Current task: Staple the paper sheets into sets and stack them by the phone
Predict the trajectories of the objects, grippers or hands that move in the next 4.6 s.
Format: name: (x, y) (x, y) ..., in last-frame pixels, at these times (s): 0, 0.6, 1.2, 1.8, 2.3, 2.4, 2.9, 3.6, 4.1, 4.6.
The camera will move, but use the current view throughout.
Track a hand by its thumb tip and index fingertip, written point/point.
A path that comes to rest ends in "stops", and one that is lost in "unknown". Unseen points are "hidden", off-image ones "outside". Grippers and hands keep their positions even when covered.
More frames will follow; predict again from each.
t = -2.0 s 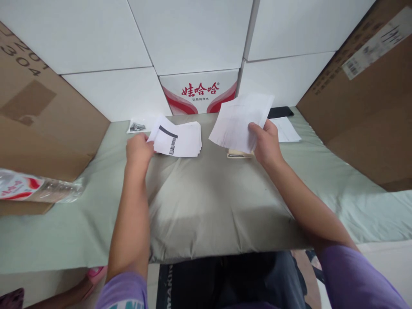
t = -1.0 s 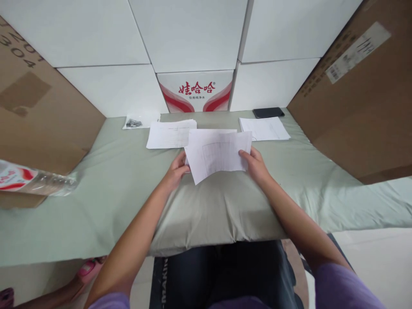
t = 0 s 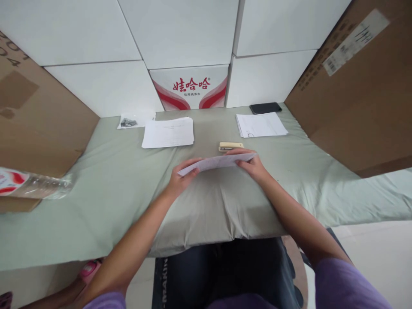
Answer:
white paper set with faint table print: (216, 161) (214, 159) (211, 156) (200, 168) (204, 168) (204, 168) (207, 170) (208, 170) (207, 170) (184, 155)
cream stapler: (231, 147) (231, 147) (231, 147) (231, 144) (228, 145) (225, 146) (222, 145) (231, 146) (234, 147) (228, 145)
left hand: (200, 169)/(201, 162) (196, 163)/(195, 163) (190, 160)/(191, 157) (180, 167)/(182, 165) (183, 168)/(187, 166) (183, 168)/(186, 166) (185, 169)/(189, 165) (188, 171)/(190, 167) (187, 169)/(189, 166) (165, 157)/(166, 156)
right hand: (233, 162)/(228, 156) (234, 161)/(229, 158) (232, 155)/(230, 157) (238, 147)/(236, 145) (233, 135)/(228, 132) (229, 134)/(225, 131) (227, 133)/(225, 135) (224, 138)/(221, 136) (222, 138)/(219, 138) (211, 128)/(210, 130)

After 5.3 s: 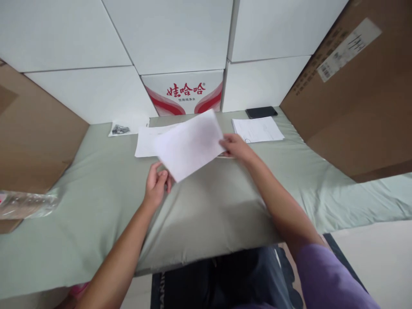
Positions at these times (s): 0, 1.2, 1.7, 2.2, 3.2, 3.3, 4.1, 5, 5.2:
white paper set with faint table print: (191, 144) (257, 131) (259, 140) stops
white paper set with printed text: (147, 141) (147, 141) (147, 141) (147, 141) (186, 142) (196, 153) (224, 134) stops
white sheet with gray printed block: hidden hidden hidden hidden (158, 139) (158, 139) (158, 139) (171, 149) (171, 150)
left hand: (167, 169)/(165, 161) (177, 174)/(178, 167) (179, 176)/(180, 168) (175, 160)/(176, 155) (184, 149)/(187, 145) (200, 162)/(204, 158) (176, 149)/(177, 146) (161, 152)/(147, 149) (158, 156)/(138, 158)
right hand: (220, 142)/(220, 143) (278, 131)/(279, 130) (275, 132)/(281, 130) (266, 122)/(260, 122) (207, 149)/(200, 156) (211, 143)/(206, 148) (237, 126)/(236, 121) stops

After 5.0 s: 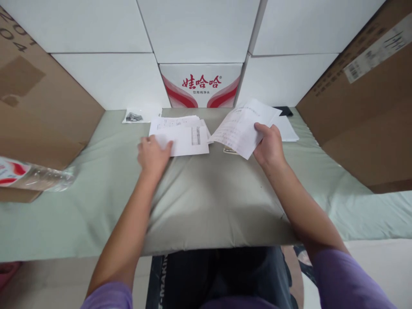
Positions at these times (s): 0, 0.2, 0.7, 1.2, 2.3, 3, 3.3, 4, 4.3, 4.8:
white paper set with printed text: (245, 128) (243, 128) (243, 129) (231, 154) (216, 159) (213, 166) (211, 162) (208, 160) (195, 166) (199, 160)
white sheet with gray printed block: (183, 140) (183, 140) (182, 136) (199, 139) hidden hidden hidden hidden hidden hidden
cream stapler: (230, 151) (230, 151) (230, 151) (230, 151) (230, 151) (230, 151) (230, 151) (230, 151) (230, 151) (240, 156)
left hand: (173, 142)/(159, 138) (169, 146)/(149, 146) (166, 144)/(164, 144) (193, 159)/(192, 150) (198, 164)/(198, 158) (196, 163)/(195, 158) (195, 160)/(195, 156) (189, 158)/(188, 155) (177, 162)/(175, 161) (181, 161)/(180, 160)
right hand: (255, 121)/(255, 115) (253, 122)/(253, 115) (253, 123)/(253, 114) (252, 142)/(249, 141) (232, 160)/(232, 159) (232, 163)/(231, 157) (229, 165)/(225, 160) (226, 164)/(221, 159) (273, 139)/(273, 128) (237, 152)/(231, 146)

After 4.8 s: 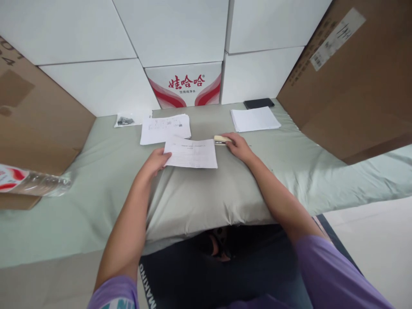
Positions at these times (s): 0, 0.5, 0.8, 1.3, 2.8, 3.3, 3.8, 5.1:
white paper set with printed text: (191, 152) (191, 152) (191, 154) (193, 154) (196, 155) (197, 159) (195, 158) (197, 108)
left hand: (173, 155)/(173, 155) (173, 154)/(173, 153) (174, 155)/(174, 155) (177, 154)/(176, 154) (178, 156)/(179, 155) (178, 158)/(181, 157) (178, 157)/(179, 157) (164, 141)/(164, 140)
right hand: (225, 142)/(220, 137) (226, 139)/(221, 137) (226, 139)/(222, 136) (226, 139)/(221, 137) (223, 128)/(220, 126) (222, 129)/(219, 126) (221, 128)/(217, 125) (223, 111)/(224, 114)

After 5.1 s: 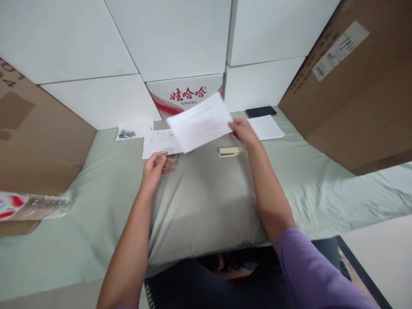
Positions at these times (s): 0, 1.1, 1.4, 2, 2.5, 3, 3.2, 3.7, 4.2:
white paper set with printed text: (200, 123) hidden hidden (262, 120) stops
left hand: (168, 157)/(167, 155) (177, 162)/(177, 162) (177, 163)/(177, 162) (178, 163)/(177, 163) (178, 163)/(177, 163) (178, 163)/(178, 164) (178, 162)/(179, 163) (179, 164)/(181, 161) (177, 161)/(178, 158)

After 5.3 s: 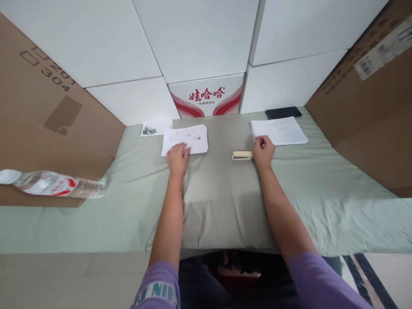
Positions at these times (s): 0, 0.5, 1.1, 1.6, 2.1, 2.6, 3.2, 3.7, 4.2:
white sheet with QR code: (185, 139) (185, 140) (180, 138) (178, 132) (218, 128) (250, 115) (230, 115) (208, 136) (203, 150)
blank white sheet: hidden hidden hidden (180, 141) (180, 141) (180, 141) (187, 140) (212, 167) hidden
left hand: (188, 149)/(185, 146) (170, 152)/(160, 152) (161, 147)/(158, 147) (167, 141)/(167, 138) (177, 143)/(177, 145) (167, 151)/(161, 151) (173, 142)/(169, 143) (180, 145)/(178, 145) (189, 154)/(185, 146)
right hand: (258, 140)/(255, 140) (259, 140)/(255, 140) (260, 140)/(256, 139) (212, 159)/(215, 143) (236, 142)/(233, 145) (262, 134)/(257, 137) (246, 135)/(242, 137) (228, 146)/(225, 143) (222, 152)/(223, 145)

